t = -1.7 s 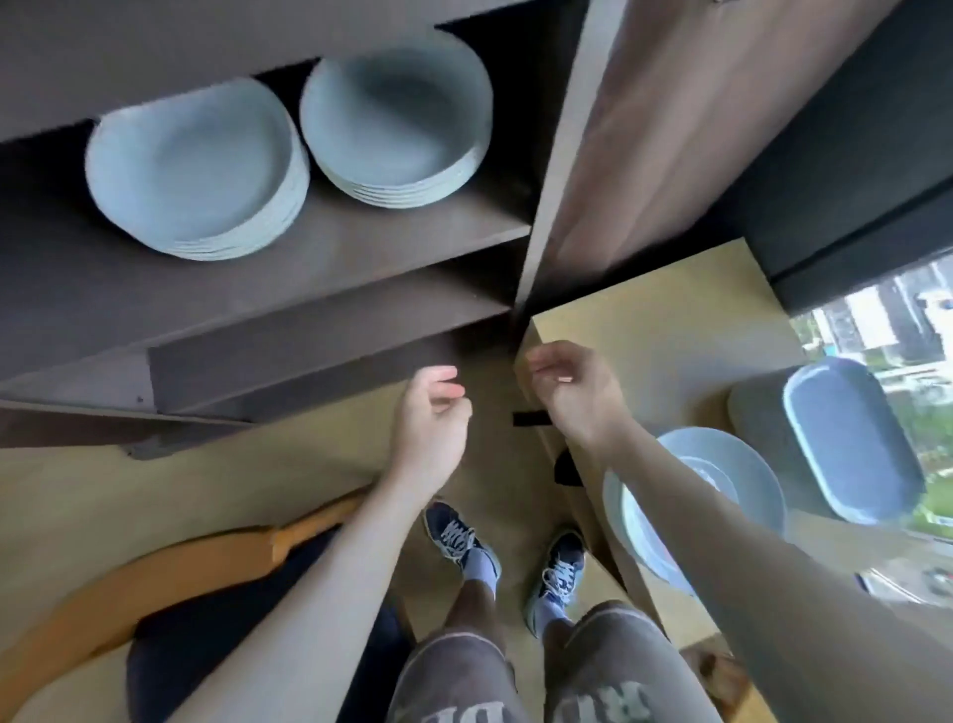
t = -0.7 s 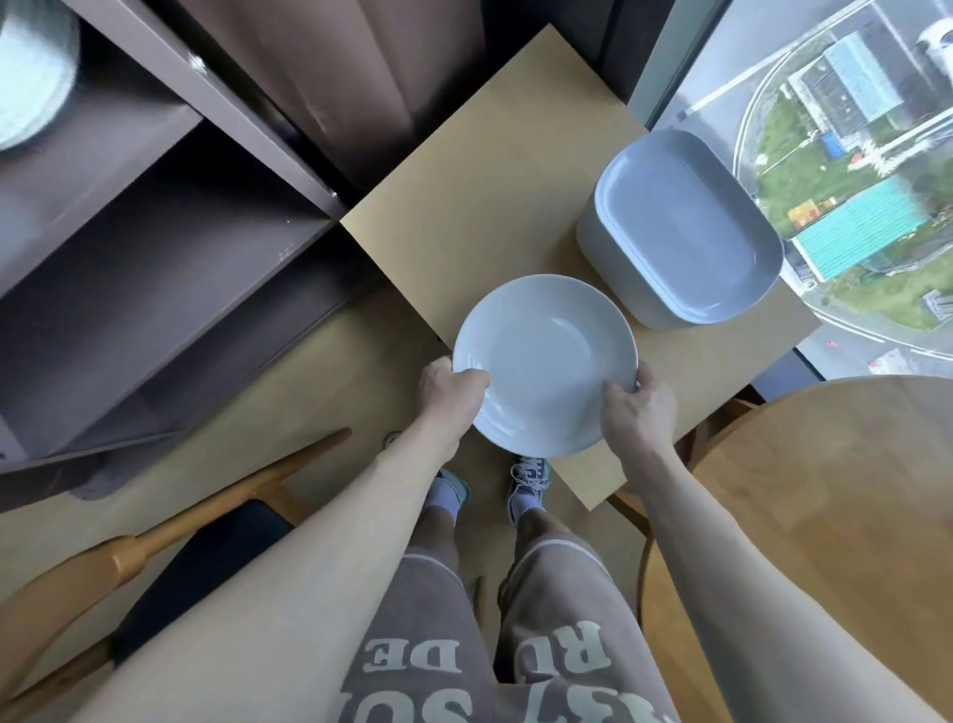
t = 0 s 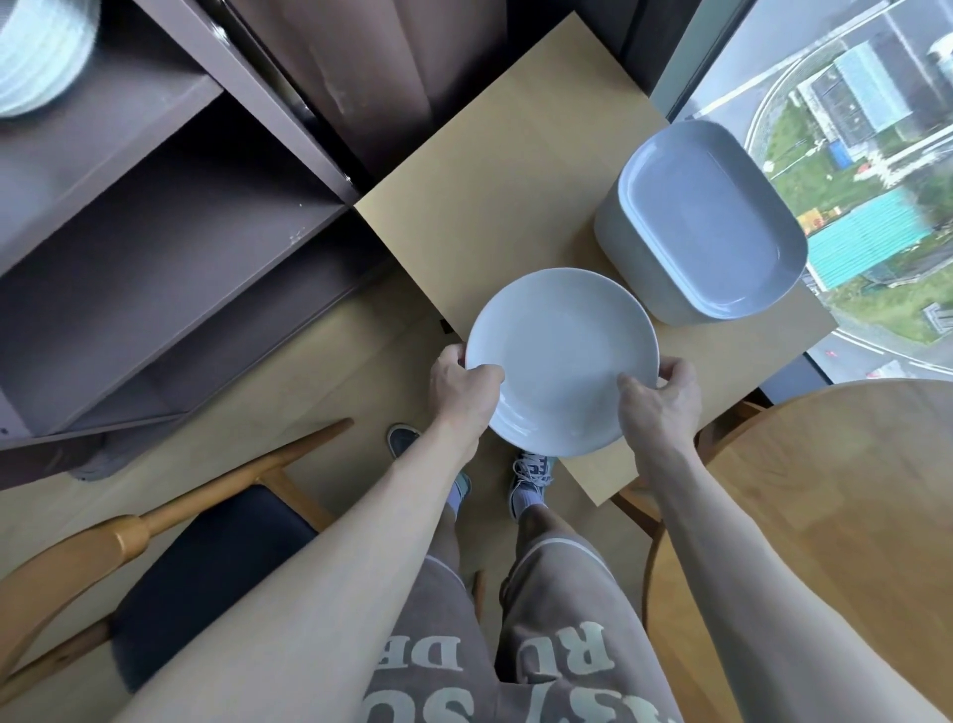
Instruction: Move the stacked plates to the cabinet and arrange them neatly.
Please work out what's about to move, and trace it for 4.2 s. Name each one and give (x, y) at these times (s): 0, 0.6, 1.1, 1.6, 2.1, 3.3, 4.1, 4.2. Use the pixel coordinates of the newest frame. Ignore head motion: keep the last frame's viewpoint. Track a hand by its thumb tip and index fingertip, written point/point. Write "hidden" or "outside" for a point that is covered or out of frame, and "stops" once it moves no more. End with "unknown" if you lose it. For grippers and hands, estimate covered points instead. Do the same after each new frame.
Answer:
stack of round white plates: (563, 361) (556, 358) (485, 324) outside outside outside hidden hidden
left hand: (490, 380)/(491, 359) (481, 388)/(485, 359) (414, 389)/(407, 359) outside outside outside (379, 390)/(363, 361) (404, 388)/(387, 361)
right hand: (632, 375)/(644, 362) (632, 384)/(636, 356) (597, 317)/(590, 277) (140, 254)/(130, 207) outside outside (447, 304)/(425, 301) (522, 330)/(498, 325)

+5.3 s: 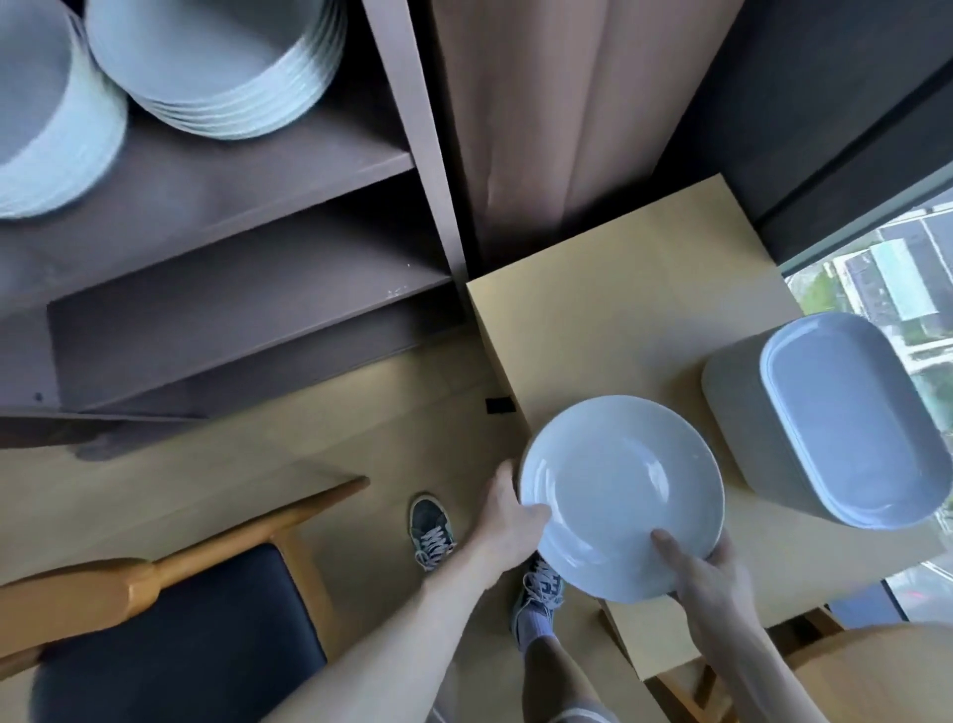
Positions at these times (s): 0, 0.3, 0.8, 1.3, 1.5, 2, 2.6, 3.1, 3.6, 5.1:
stack of round white plates: (621, 496) (507, 438) (225, 230) (262, 239) (274, 236) (276, 214) (264, 89) (273, 33) (253, 39) (253, 39)
stack of oblong white plates: (856, 419) (856, 419) (856, 419) (856, 419) (856, 419) (856, 419) (856, 419) (856, 419) (856, 419) (832, 415)
left hand: (539, 512)/(534, 476) (429, 473)/(400, 430) (165, 326)/(182, 293) (189, 317)/(195, 290) (181, 305)/(192, 282) (176, 284)/(184, 254) (160, 149)/(168, 128) (170, 79)/(183, 95) (267, 216)/(236, 179) (805, 381)/(784, 353)
right hand: (654, 529)/(680, 504) (562, 468)/(570, 442) (324, 246)/(353, 221) (343, 256)/(342, 234) (343, 249)/(355, 235) (331, 223)/(317, 209) (300, 114)/(301, 96) (287, 52)/(311, 38) (336, 170)/(366, 140) (884, 503)/(870, 484)

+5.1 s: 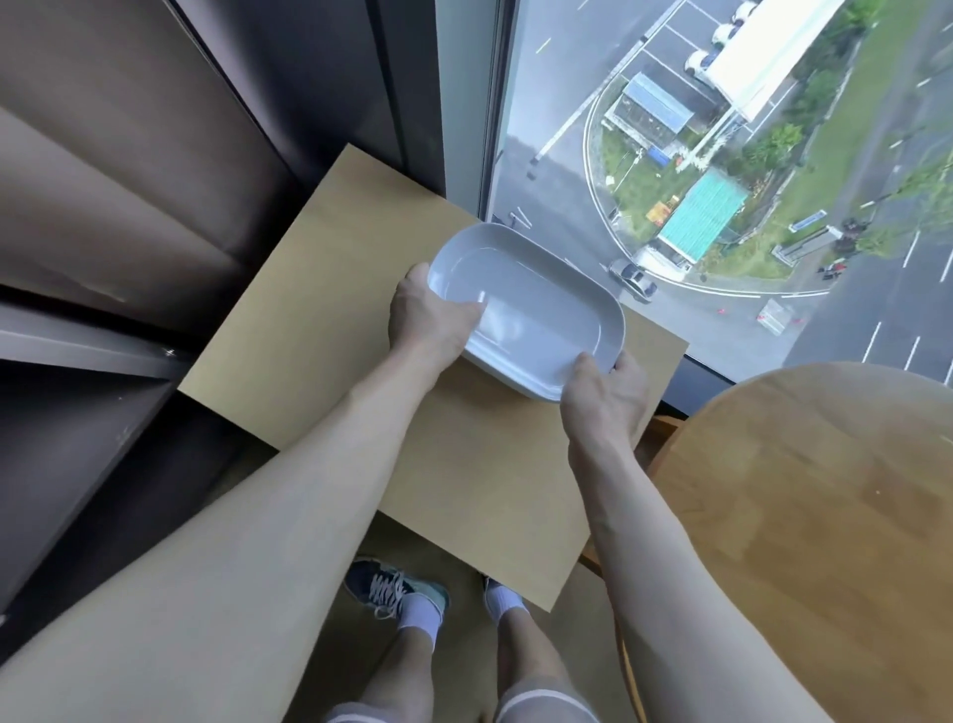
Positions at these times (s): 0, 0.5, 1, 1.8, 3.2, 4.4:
stack of oblong white plates: (526, 309) (520, 299) (230, 439) (27, 503) (1, 410) (1, 410)
stack of oblong white plates: hidden hidden (536, 313) (536, 313) (536, 313) (507, 313)
left hand: (477, 301)/(454, 284) (460, 309)/(433, 295) (185, 459)/(140, 425) (10, 513)/outside (192, 430)/(198, 408) (442, 306)/(433, 314)
right hand: (589, 359)/(580, 348) (598, 348)/(589, 338) (329, 441)/(358, 403) (100, 503)/(117, 485) (263, 414)/(251, 407) (577, 369)/(568, 379)

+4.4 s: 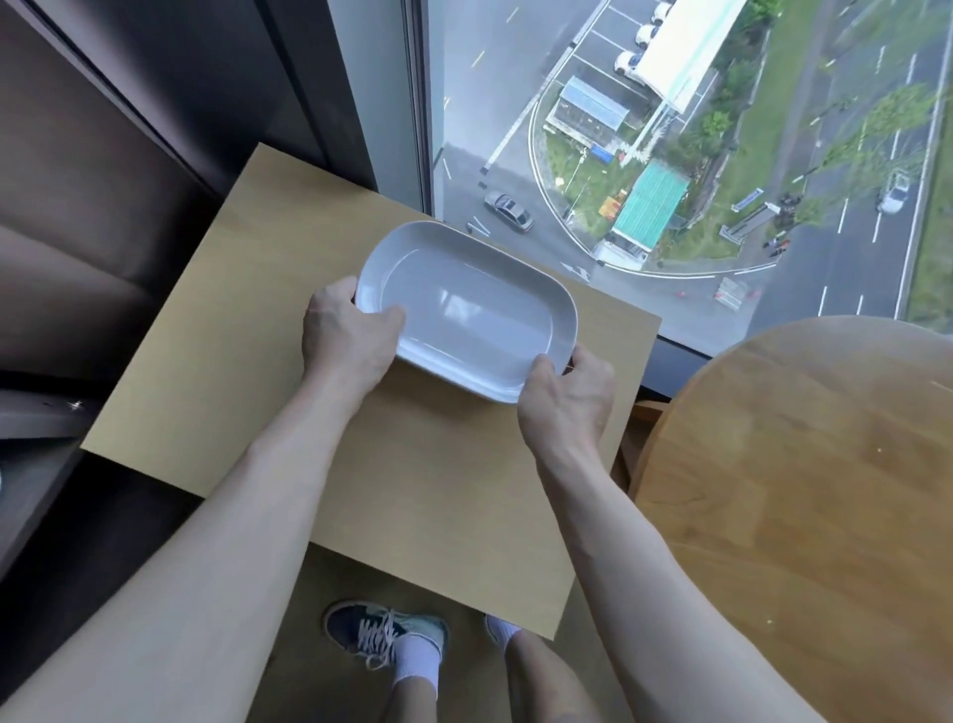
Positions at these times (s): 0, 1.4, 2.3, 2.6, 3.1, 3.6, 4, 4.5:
stack of oblong white plates: (466, 310) outside outside outside outside stops
left hand: (390, 310)/(379, 320) outside outside outside outside (138, 570)/(100, 506) (426, 339)/(340, 267) (437, 361)/(351, 278)
right hand: (552, 362)/(544, 375) outside/(16, 709) outside outside outside (154, 509)/(179, 521) (505, 329)/(560, 287) (499, 366)/(514, 355)

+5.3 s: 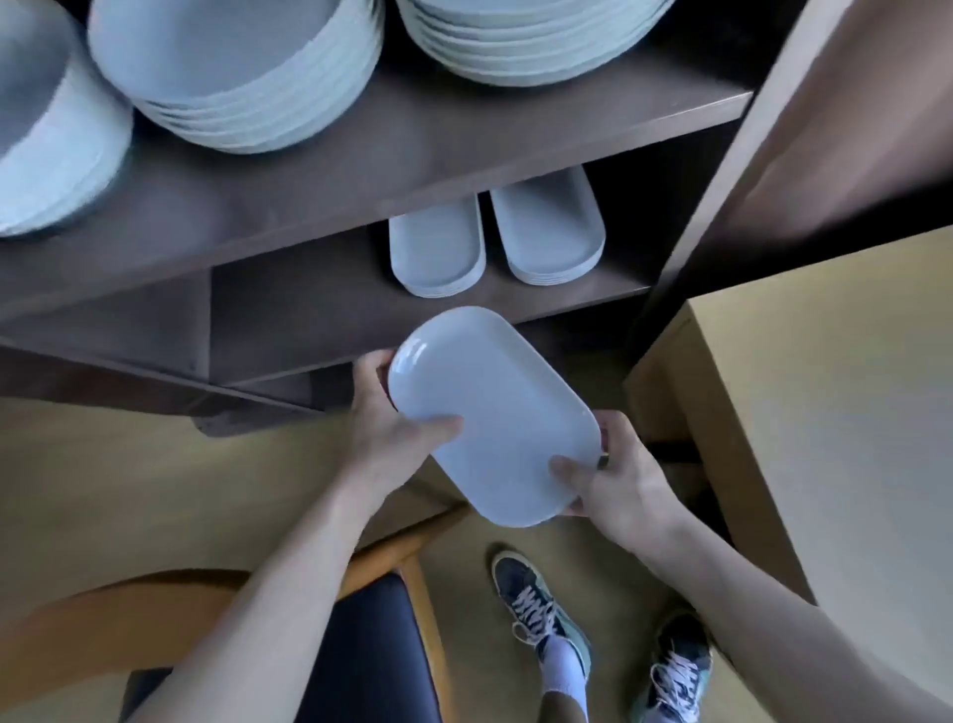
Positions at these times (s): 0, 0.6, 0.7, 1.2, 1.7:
stack of oblong white plates: (494, 416) (373, 343) (368, 335) (318, 302) (322, 277)
left hand: (456, 420)/(403, 357) (345, 350)/(317, 311) (341, 342)/(312, 302) (334, 381)/(286, 312) (325, 345)/(295, 281)
right hand: (553, 459)/(576, 425) (407, 375)/(433, 355) (403, 369)/(429, 350) (357, 350)/(378, 336) (367, 342)/(349, 278)

